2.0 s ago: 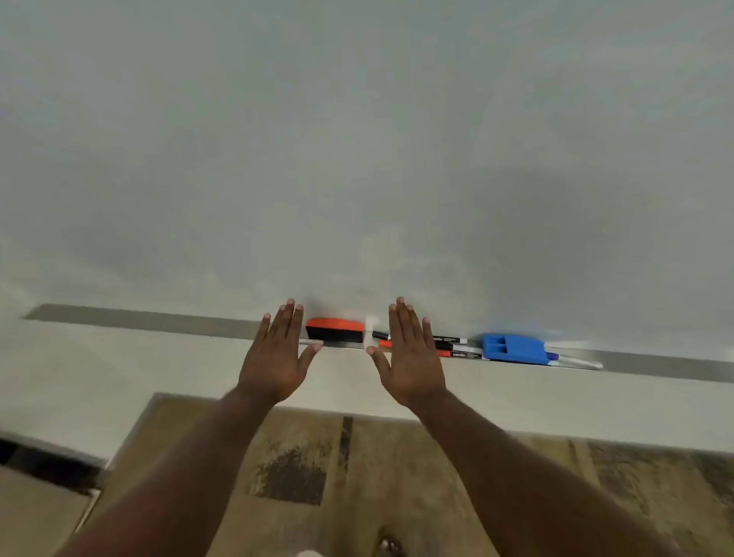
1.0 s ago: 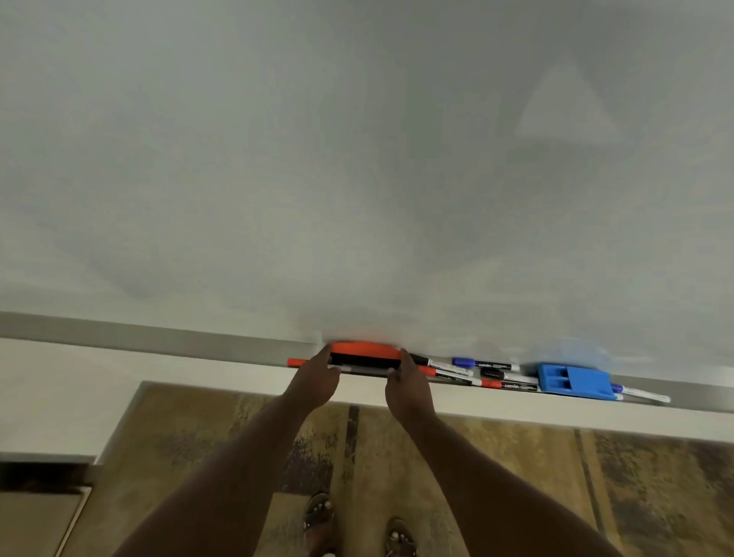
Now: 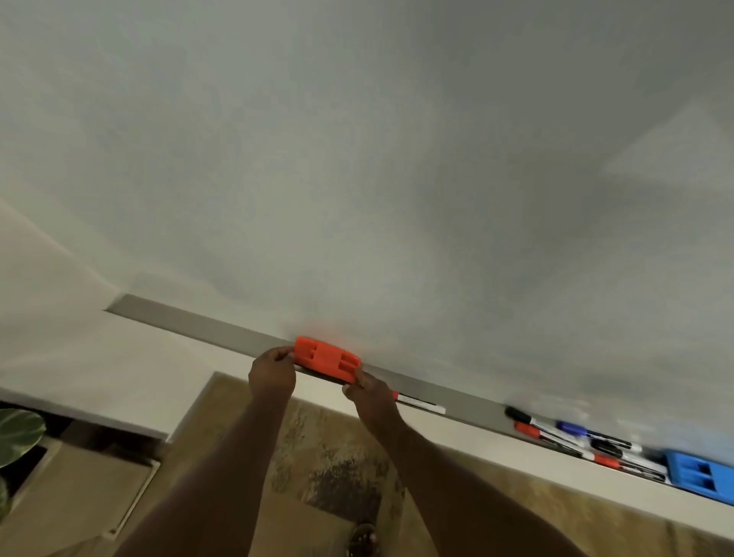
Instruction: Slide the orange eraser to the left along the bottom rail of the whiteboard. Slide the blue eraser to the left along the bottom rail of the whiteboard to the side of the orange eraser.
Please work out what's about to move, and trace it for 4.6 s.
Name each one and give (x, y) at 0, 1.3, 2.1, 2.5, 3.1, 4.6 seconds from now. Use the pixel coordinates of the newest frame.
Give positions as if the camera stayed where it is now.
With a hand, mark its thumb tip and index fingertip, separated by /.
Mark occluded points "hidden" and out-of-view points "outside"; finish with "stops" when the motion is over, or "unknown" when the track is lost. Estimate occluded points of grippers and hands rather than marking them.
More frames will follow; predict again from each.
orange eraser: (327, 359) (310, 358) stops
blue eraser: (704, 477) (704, 477) (710, 478) (711, 478) (616, 437) (384, 379)
left hand: (290, 357)/(294, 351) (449, 394)/(450, 380) (696, 492)/(665, 460) (722, 507)/(702, 476) (607, 468)/(614, 439) (350, 387)/(356, 382)
right hand: (344, 388)/(344, 378) (512, 412)/(512, 398) outside outside (698, 472)/(680, 457) (418, 400)/(409, 388)

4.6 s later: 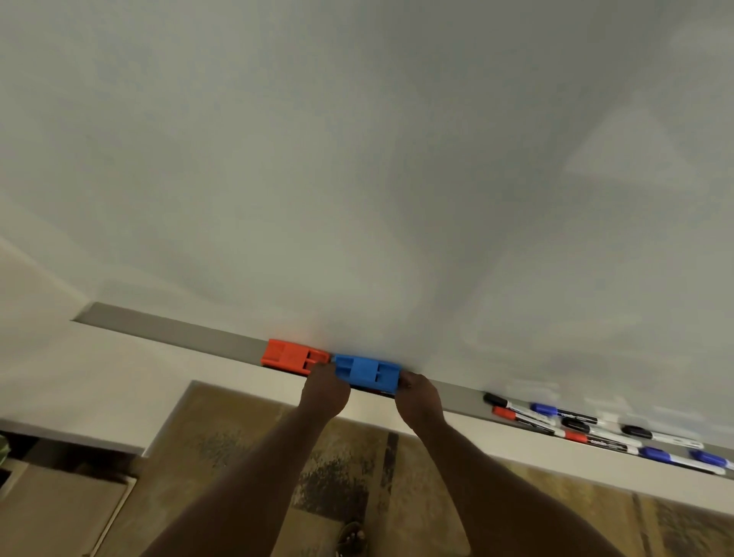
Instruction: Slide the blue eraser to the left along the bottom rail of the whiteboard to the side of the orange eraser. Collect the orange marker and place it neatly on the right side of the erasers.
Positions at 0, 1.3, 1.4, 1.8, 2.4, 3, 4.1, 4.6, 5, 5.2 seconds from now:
orange-capped marker: hidden (426, 386) (411, 381) (380, 373) (437, 378) (510, 400) (523, 414) (533, 419) (539, 404) (542, 393)
orange-capped marker: (601, 444) (601, 444) (601, 444) (601, 444) (601, 444) (601, 444) (600, 442) (593, 440) (611, 433) (614, 419)
left hand: (334, 382)/(339, 378) (361, 388)/(359, 366) (358, 388)/(356, 367) (351, 386)/(347, 367) (454, 383)/(451, 382) (550, 413)/(540, 417) (576, 425)/(567, 434) (585, 427)/(579, 445) (593, 411)/(590, 410) (602, 402)/(601, 404)
right hand: (401, 391)/(391, 380) (449, 399)/(444, 398) (432, 394)/(428, 394) (396, 383)/(395, 383) (458, 397)/(451, 392) (568, 441)/(557, 425) (638, 464)/(636, 444) (627, 451)/(620, 445) (648, 460)/(642, 447) (647, 450)/(638, 437)

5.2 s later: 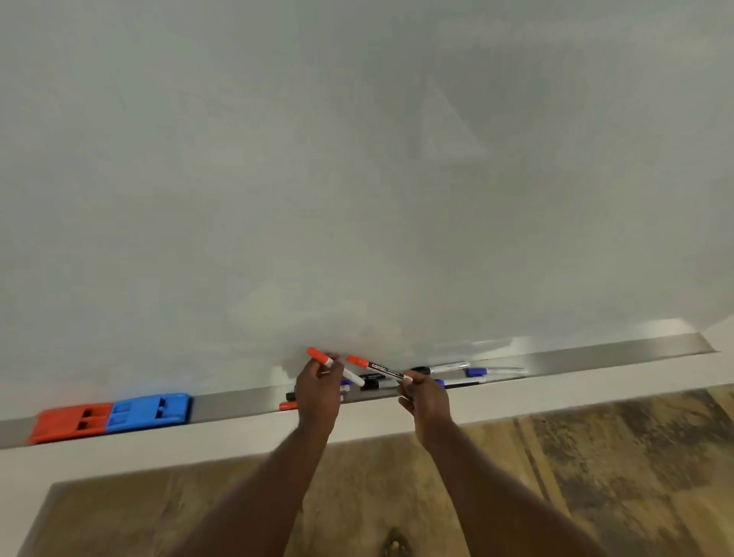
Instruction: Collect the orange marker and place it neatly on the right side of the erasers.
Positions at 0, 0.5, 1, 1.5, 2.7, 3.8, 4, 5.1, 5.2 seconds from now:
orange-capped marker: (336, 366) (329, 374) (276, 383) (272, 417) (257, 387) (228, 412) (225, 414) (228, 408) (228, 408)
orange-capped marker: (380, 369) (337, 363) (284, 380) (282, 411) (266, 377) (233, 405) stops
orange-capped marker: (290, 405) (290, 405) (290, 405) (308, 402) (264, 368) (230, 397) stops
left hand: (341, 359)/(342, 361) (336, 365)/(337, 364) (282, 373)/(287, 380) (278, 402)/(280, 411) (265, 379)/(263, 376) (198, 394)/(212, 400) (195, 392)/(208, 402) unknown
right hand: (406, 386)/(399, 377) (354, 384)/(346, 382) (336, 392)/(329, 382) (342, 402)/(338, 393) (289, 388)/(283, 380) (253, 403)/(256, 392) (248, 403)/(252, 393) (265, 401)/(260, 394) (267, 400)/(262, 395)

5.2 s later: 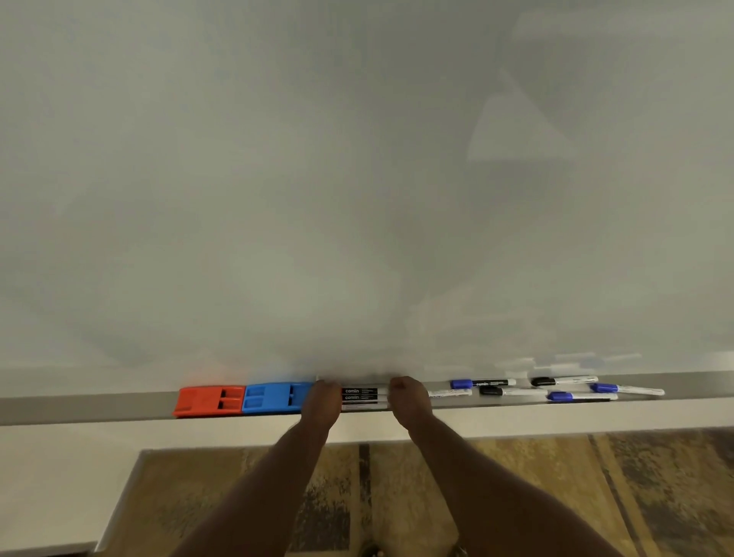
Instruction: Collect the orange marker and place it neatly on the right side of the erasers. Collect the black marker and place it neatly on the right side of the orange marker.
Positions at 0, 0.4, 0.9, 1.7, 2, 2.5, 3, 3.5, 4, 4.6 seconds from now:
black-capped marker: (513, 392) (513, 392) (513, 392) (513, 392) (513, 392) (517, 394) (479, 377) (431, 363) (396, 382) (404, 383)
left hand: (336, 391)/(336, 394) (355, 394)/(353, 389) (420, 389)/(421, 389) (494, 397)/(485, 394) (495, 391)/(492, 391) (501, 398)/(498, 398) (502, 373)/(489, 369) (454, 360)/(453, 371) (412, 386)/(414, 404) (423, 388)/(420, 399)
right hand: (399, 398)/(389, 392) (423, 398)/(416, 385) (489, 418)/(473, 408) (566, 410)/(548, 395) (568, 398)/(551, 388) (565, 395)/(552, 392) (512, 387)/(504, 380) (454, 378)/(444, 377) (480, 398)/(473, 395) (480, 405)/(470, 395)

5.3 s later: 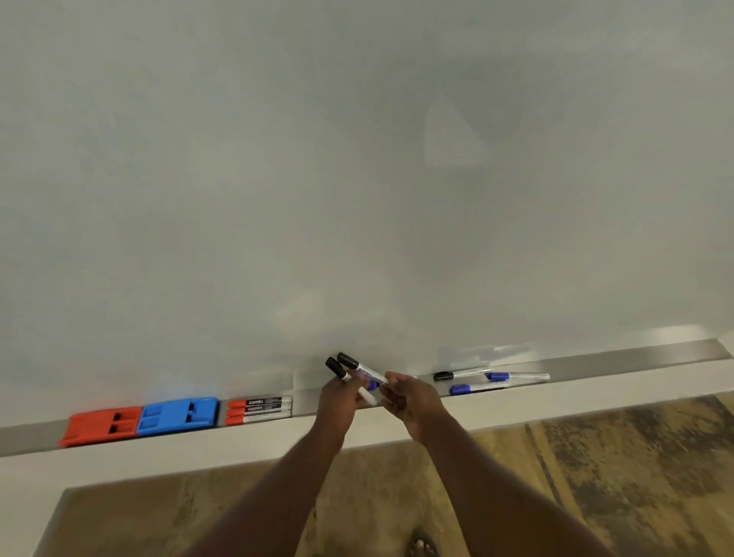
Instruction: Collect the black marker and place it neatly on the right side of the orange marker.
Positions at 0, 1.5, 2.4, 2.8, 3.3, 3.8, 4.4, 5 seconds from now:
black-capped marker: (351, 381) (436, 384) (416, 374) (385, 372) (324, 393) (334, 403) stops
black-capped marker: (366, 370) (445, 381) (424, 368) (392, 363) (332, 384) (339, 394) (335, 399) (334, 399)
black-capped marker: (462, 373) (467, 373) (454, 365) (396, 355) (336, 375) (344, 387) (335, 392) (335, 392)
left hand: (363, 377)/(369, 380) (453, 382)/(448, 383) (432, 366)/(430, 367) (399, 364)/(398, 361) (336, 379)/(335, 383) (291, 388)/(296, 394) (295, 388)/(308, 398) (296, 392)/(301, 394)
right hand: (390, 387)/(383, 380) (497, 381)/(499, 366) (485, 364)/(484, 363) (423, 371)/(415, 366) (356, 389)/(355, 384) (359, 395)/(361, 388) (345, 394)/(348, 386) (357, 397)/(353, 386)

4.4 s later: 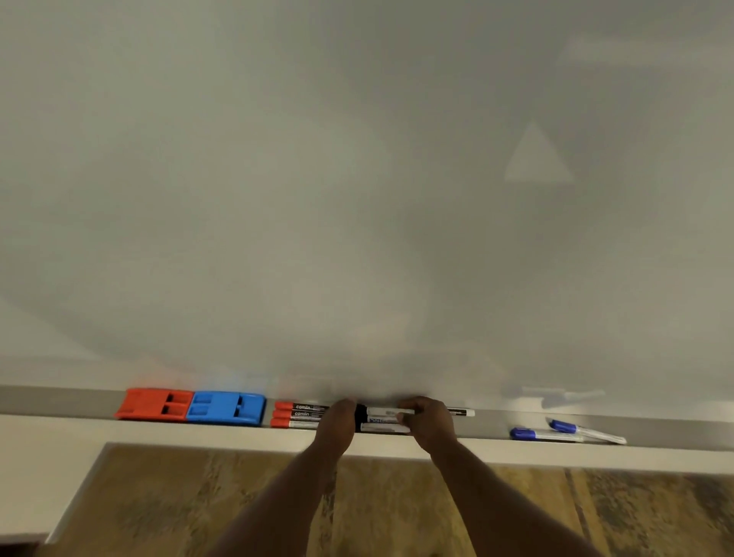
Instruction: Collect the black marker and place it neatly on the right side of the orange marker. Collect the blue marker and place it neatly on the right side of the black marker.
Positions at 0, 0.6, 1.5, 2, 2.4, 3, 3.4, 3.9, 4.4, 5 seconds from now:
blue-capped marker: (587, 432) (587, 432) (587, 432) (587, 432) (587, 432) (564, 427) (563, 427) (551, 391) (545, 393) (537, 411)
blue-capped marker: (547, 435) (547, 435) (547, 435) (547, 435) (547, 435) (547, 435) (547, 435) (547, 435) (547, 435) (573, 430)
left hand: (348, 403)/(359, 415) (347, 406)/(350, 407) (354, 411)/(356, 411) (415, 414)/(415, 408) (481, 423)/(475, 419) (527, 438)/(521, 433) (534, 426)/(527, 419) (612, 403)/(615, 407) (599, 403)/(601, 405) (582, 428)/(581, 428)
right hand: (397, 417)/(400, 408) (411, 423)/(405, 409) (433, 421)/(423, 412) (499, 433)/(490, 418) (569, 444)/(555, 428) (608, 445)/(595, 438) (598, 439)/(596, 438) (600, 428)/(591, 421) (631, 433)/(624, 421) (643, 445)/(631, 440)

